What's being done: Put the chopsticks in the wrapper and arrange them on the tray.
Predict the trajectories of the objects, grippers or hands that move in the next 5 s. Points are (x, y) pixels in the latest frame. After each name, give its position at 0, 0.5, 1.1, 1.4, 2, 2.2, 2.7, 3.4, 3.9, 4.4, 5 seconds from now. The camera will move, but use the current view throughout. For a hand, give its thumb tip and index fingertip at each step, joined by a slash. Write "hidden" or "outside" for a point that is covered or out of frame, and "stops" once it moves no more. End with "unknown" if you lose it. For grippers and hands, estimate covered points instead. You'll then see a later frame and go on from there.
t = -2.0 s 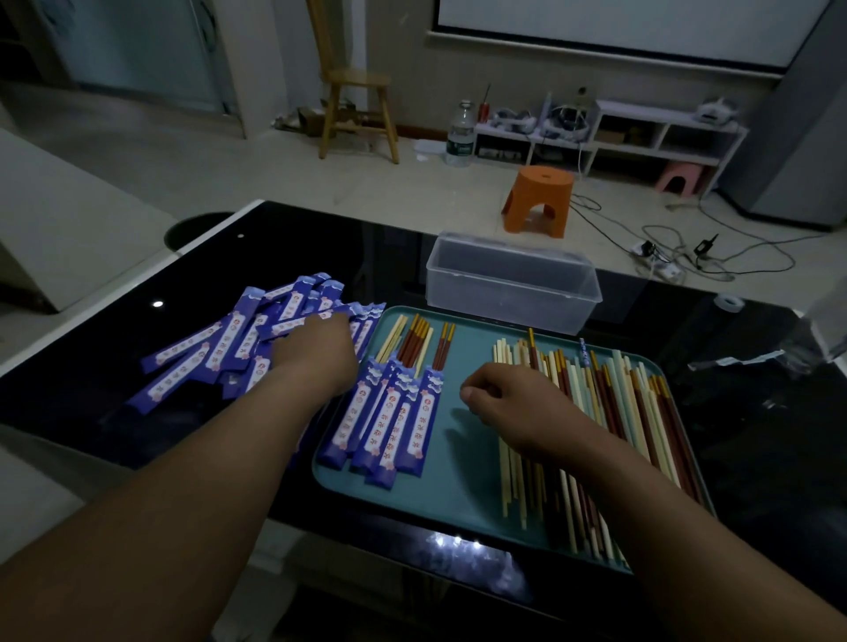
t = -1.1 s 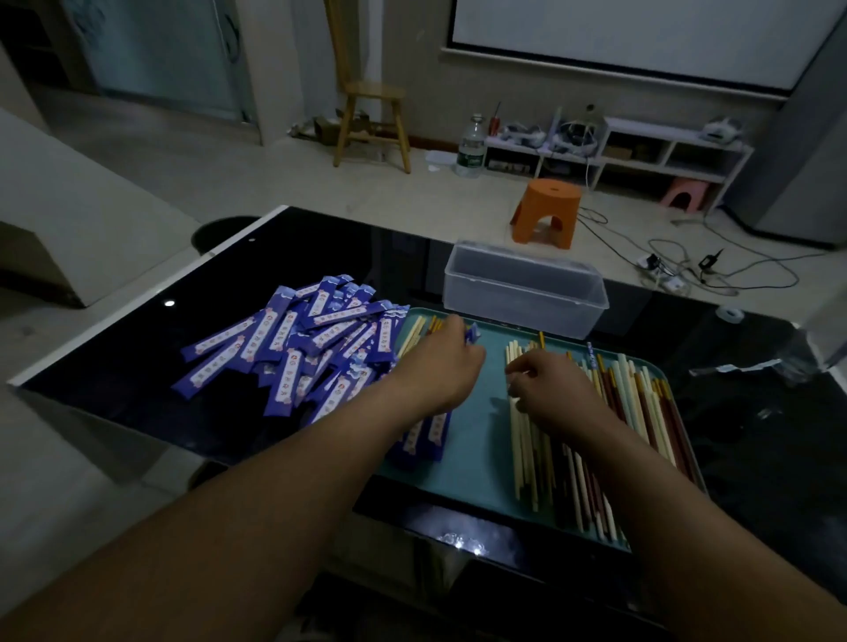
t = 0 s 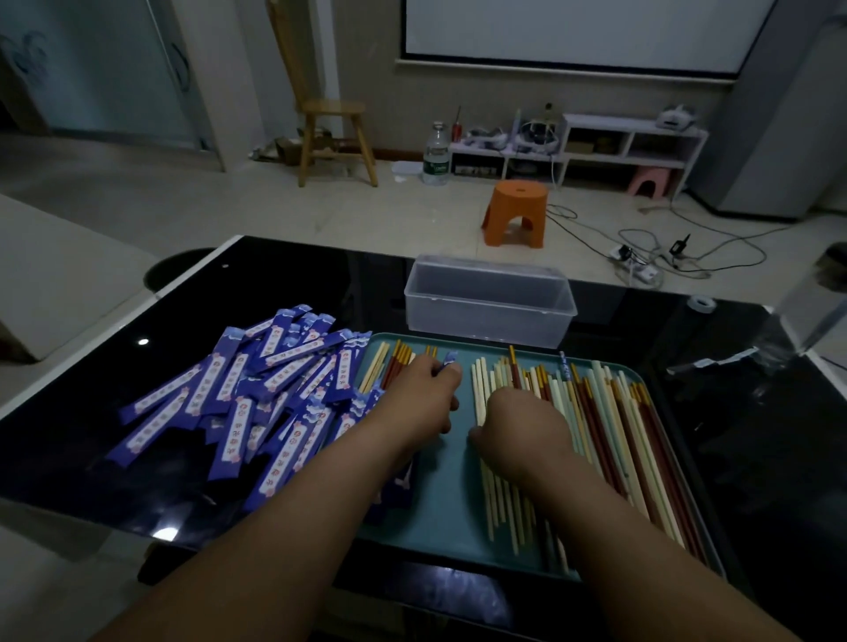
blue paper chopstick wrapper: (446, 361) (440, 367) (457, 366) (437, 345) (425, 358) (424, 357) (458, 388) (410, 454) (423, 449) (423, 452) (413, 472)
pair of cream chopsticks: (486, 447) (481, 452) (483, 448) (482, 364) (473, 375) (489, 359) (528, 339) (533, 338) (572, 313) (527, 331) (497, 392)
left hand: (456, 356)/(457, 374) (453, 363)/(455, 376) (450, 383)/(457, 395) (436, 353)/(452, 362) (435, 365)/(448, 377) (432, 359)/(448, 364) (476, 383)/(486, 405) (462, 351)/(479, 402) (465, 356)/(479, 422) (464, 355)/(490, 424) (485, 410)/(497, 446)
right hand: (482, 425)/(493, 430) (464, 434)/(482, 440) (454, 426)/(477, 437) (464, 370)/(475, 367) (448, 370)/(455, 378) (459, 356)/(460, 367) (489, 334)/(491, 363) (524, 318)/(518, 332) (568, 292)/(552, 302) (512, 319)/(505, 335) (555, 318)/(566, 287)

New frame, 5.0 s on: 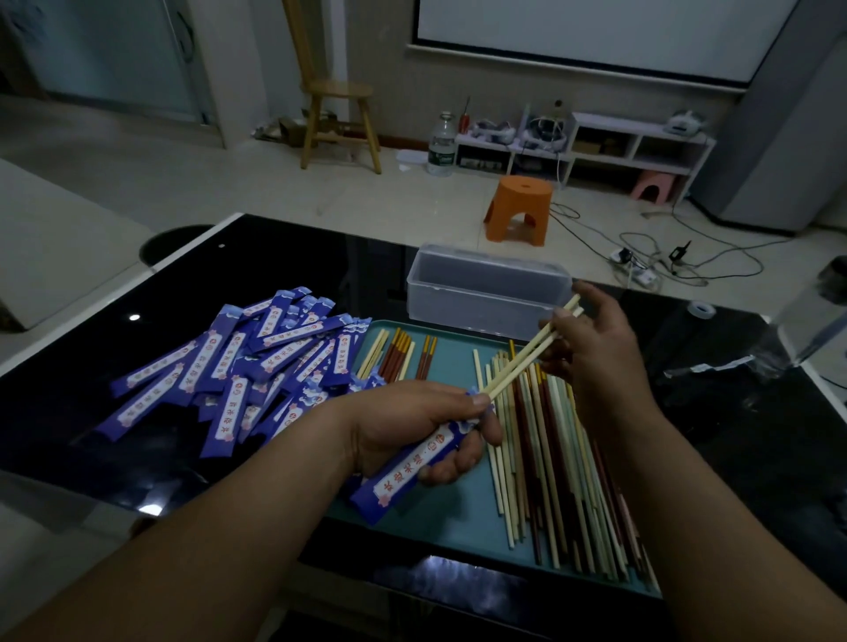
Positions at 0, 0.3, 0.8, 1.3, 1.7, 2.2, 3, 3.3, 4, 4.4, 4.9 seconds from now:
blue paper chopstick wrapper: (421, 457) (419, 444) (415, 442) (379, 427) (358, 444) (364, 474) stops
pair of cream chopsticks: (498, 384) (460, 408) (445, 381) (407, 387) (387, 405) (395, 407) hidden hidden hidden hidden hidden
blue paper chopstick wrapper: (341, 355) (341, 355) (341, 355) (341, 352) (341, 350) (360, 332) (438, 378) (437, 376) (445, 384) (448, 390) (439, 368)
pair of cream chopsticks: hidden hidden hidden hidden hidden hidden (498, 448) (500, 448) (502, 453) (502, 456) (487, 371)
single cream chopstick: hidden hidden hidden hidden hidden hidden (488, 435) (488, 435) (492, 460) (486, 454) (492, 459)
left hand: (486, 402)/(495, 438) (478, 388)/(491, 426) (458, 356)/(477, 394) (360, 312)/(362, 321) (362, 361)/(323, 349) (356, 337)/(339, 338) (449, 388)/(442, 374) (450, 386)/(442, 372) (459, 398)/(452, 381) (461, 405)/(455, 387) (454, 381)/(449, 364)
right hand: (560, 314)/(573, 283) (531, 322)/(515, 315) (504, 336)/(495, 346) (401, 409)/(400, 433) (394, 416)/(406, 442) (409, 399)/(416, 424) (513, 382)/(514, 404) (488, 418)/(497, 420) (466, 429)/(489, 431) (468, 425)/(486, 429) (472, 388)/(500, 407)

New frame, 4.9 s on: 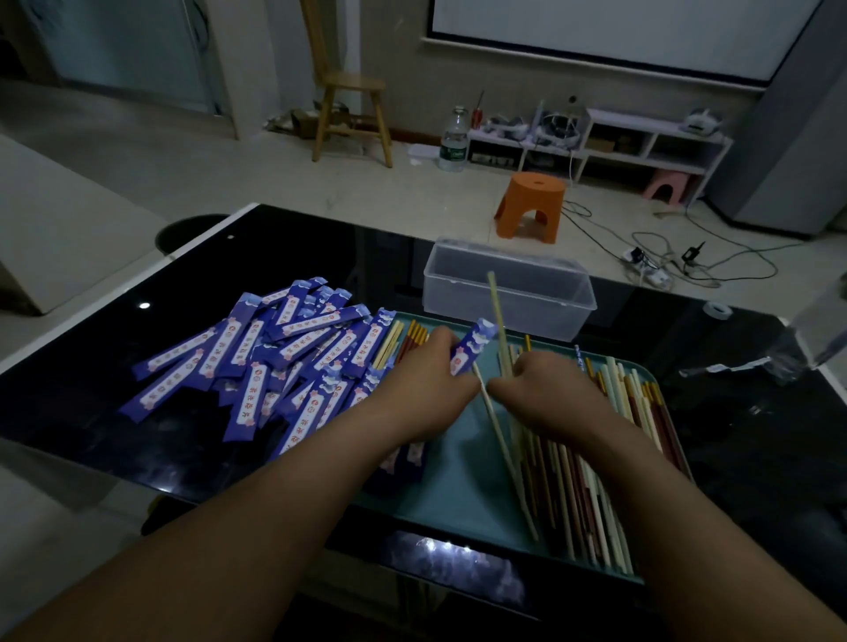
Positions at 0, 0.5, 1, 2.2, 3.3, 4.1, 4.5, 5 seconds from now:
blue paper chopstick wrapper: (459, 360) (464, 355) (467, 349) (498, 369) (461, 419) (393, 413) (389, 430) (378, 417)
pair of cream chopsticks: (507, 364) (517, 341) (570, 321) (582, 318) (493, 382) (415, 370) (407, 394) hidden
left hand: (474, 373)/(468, 356) (478, 367)/(470, 350) (480, 344)/(475, 360) (506, 367)/(502, 378) (492, 380)/(482, 399) (431, 353)/(419, 376) (411, 352)/(397, 343) (484, 406)/(492, 396)
right hand: (491, 381)/(518, 401) (489, 360)/(494, 380) (514, 348)/(514, 375) (517, 336)/(502, 344) (570, 319)/(558, 310) (447, 376)/(445, 371) (419, 387)/(432, 391) (532, 402)/(518, 404)

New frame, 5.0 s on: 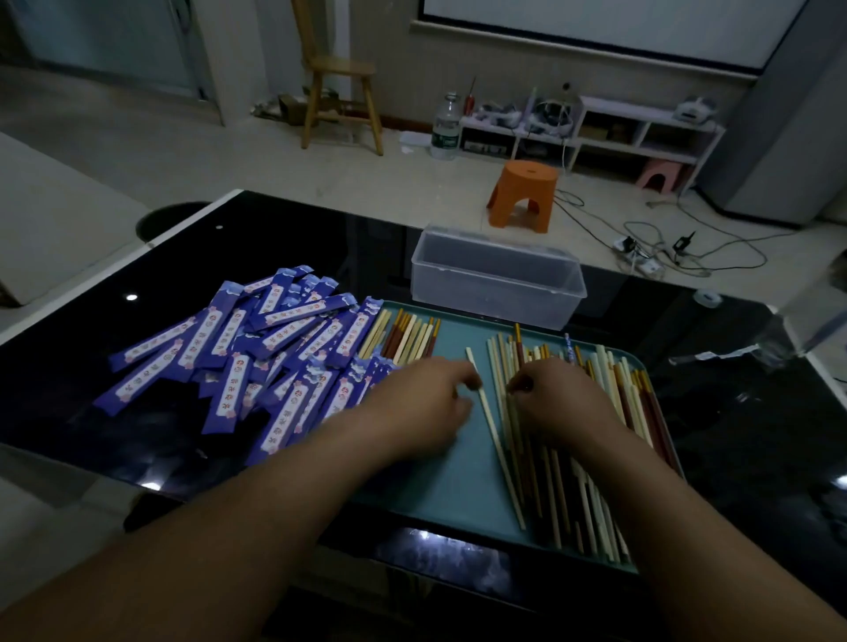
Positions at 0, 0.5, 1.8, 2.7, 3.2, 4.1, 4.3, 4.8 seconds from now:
blue paper chopstick wrapper: (352, 334) (352, 334) (352, 334) (352, 334) (352, 334) (368, 314) (361, 327) (397, 312)
pair of tan wooden chopsticks: hidden hidden (507, 418) (498, 416) (531, 366) (515, 325) (518, 326) (530, 320)
single cream chopstick: (495, 438) (478, 429) (451, 428) (455, 430) (498, 429) (509, 444) stops
left hand: (472, 395)/(480, 385) (490, 424)/(484, 417) (460, 416)/(460, 397) (466, 419)/(465, 395) (488, 420)/(501, 391) (380, 336)/(361, 320) (363, 342)/(345, 324) (385, 306)/(397, 315)
right hand: (520, 390)/(507, 393) (508, 399)/(503, 406) (498, 400)/(512, 404) (493, 403)/(509, 416) (522, 374)/(527, 393) (485, 335)/(478, 358) (485, 335)/(478, 365) (499, 331)/(488, 351)

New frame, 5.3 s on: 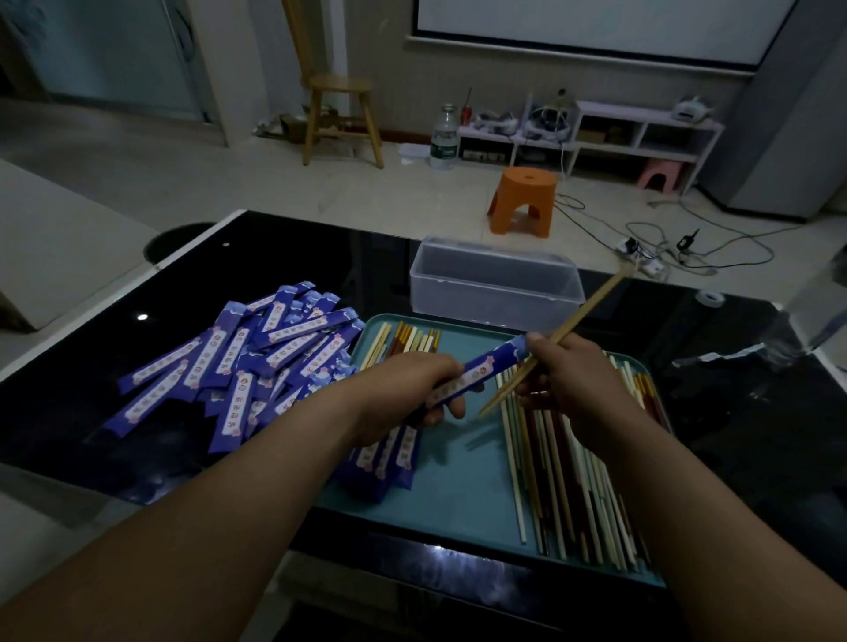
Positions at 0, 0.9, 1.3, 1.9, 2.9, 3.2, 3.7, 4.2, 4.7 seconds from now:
blue paper chopstick wrapper: (461, 381) (464, 370) (473, 378) (447, 428) (423, 459) (423, 476) stops
pair of tan wooden chopsticks: (555, 339) (603, 309) (524, 338) (479, 386) (434, 415) (442, 359) stops
blue paper chopstick wrapper: hidden hidden hidden hidden hidden hidden hidden (328, 366) (474, 368)
left hand: (454, 363)/(476, 390) (489, 374)/(481, 365) (495, 378)/(491, 372) (485, 385)/(482, 396) (374, 312)/(370, 323) (362, 327)/(369, 336) (310, 416)/(282, 400) (324, 363)/(303, 366) (476, 364)/(462, 393)
right hand: (530, 337)/(518, 348) (579, 297)/(558, 312) (495, 338)/(478, 346) (535, 317)/(538, 308) (445, 417)/(447, 442) (431, 394)/(447, 409) (350, 388)/(366, 408) (403, 370)/(414, 391) (493, 365)/(477, 362)

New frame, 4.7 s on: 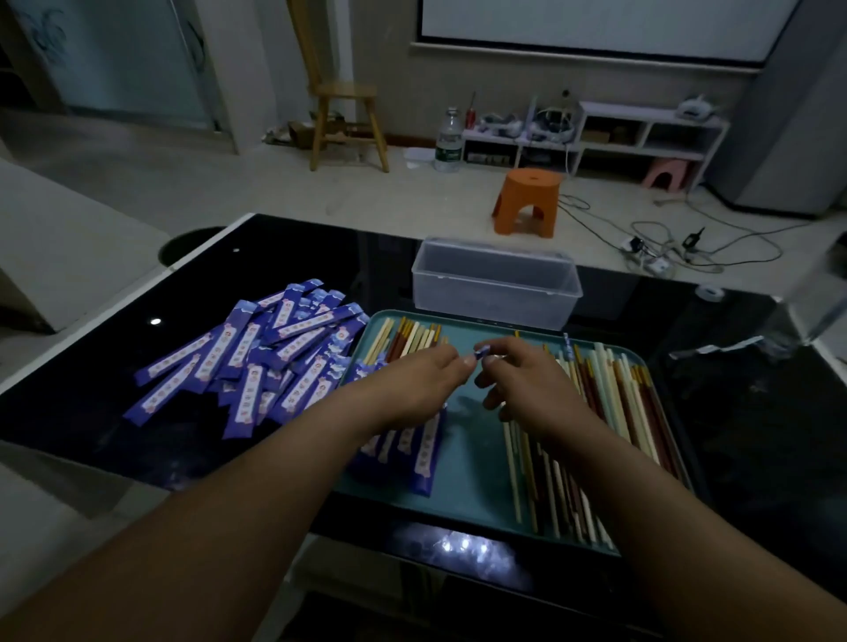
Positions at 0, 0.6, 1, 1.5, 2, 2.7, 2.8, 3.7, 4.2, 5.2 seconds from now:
blue paper chopstick wrapper: (472, 357) (476, 356) (484, 374) (480, 374) (477, 372) (459, 401) (469, 405) (462, 427) (465, 417) (463, 427)
pair of pale green chopsticks: hidden (516, 420) (509, 408) (509, 408) (497, 403) (500, 422) (504, 406) (548, 343) (585, 307) (491, 390)
left hand: (473, 353)/(461, 381) (483, 366)/(476, 375) (492, 384)/(485, 389) (481, 391)/(478, 399) (474, 386)/(473, 398) (479, 376)/(489, 380) (492, 380)/(500, 379) (503, 351)/(517, 392) (501, 347)/(515, 395) (507, 374)/(526, 400)
right hand: (490, 354)/(475, 352) (507, 398)/(508, 393) (516, 405)/(521, 408) (514, 408)/(520, 418) (487, 412)/(510, 413) (477, 403)/(507, 414) (489, 405)/(513, 415) (551, 317)/(539, 331) (592, 280)/(579, 296) (535, 321)/(514, 316)

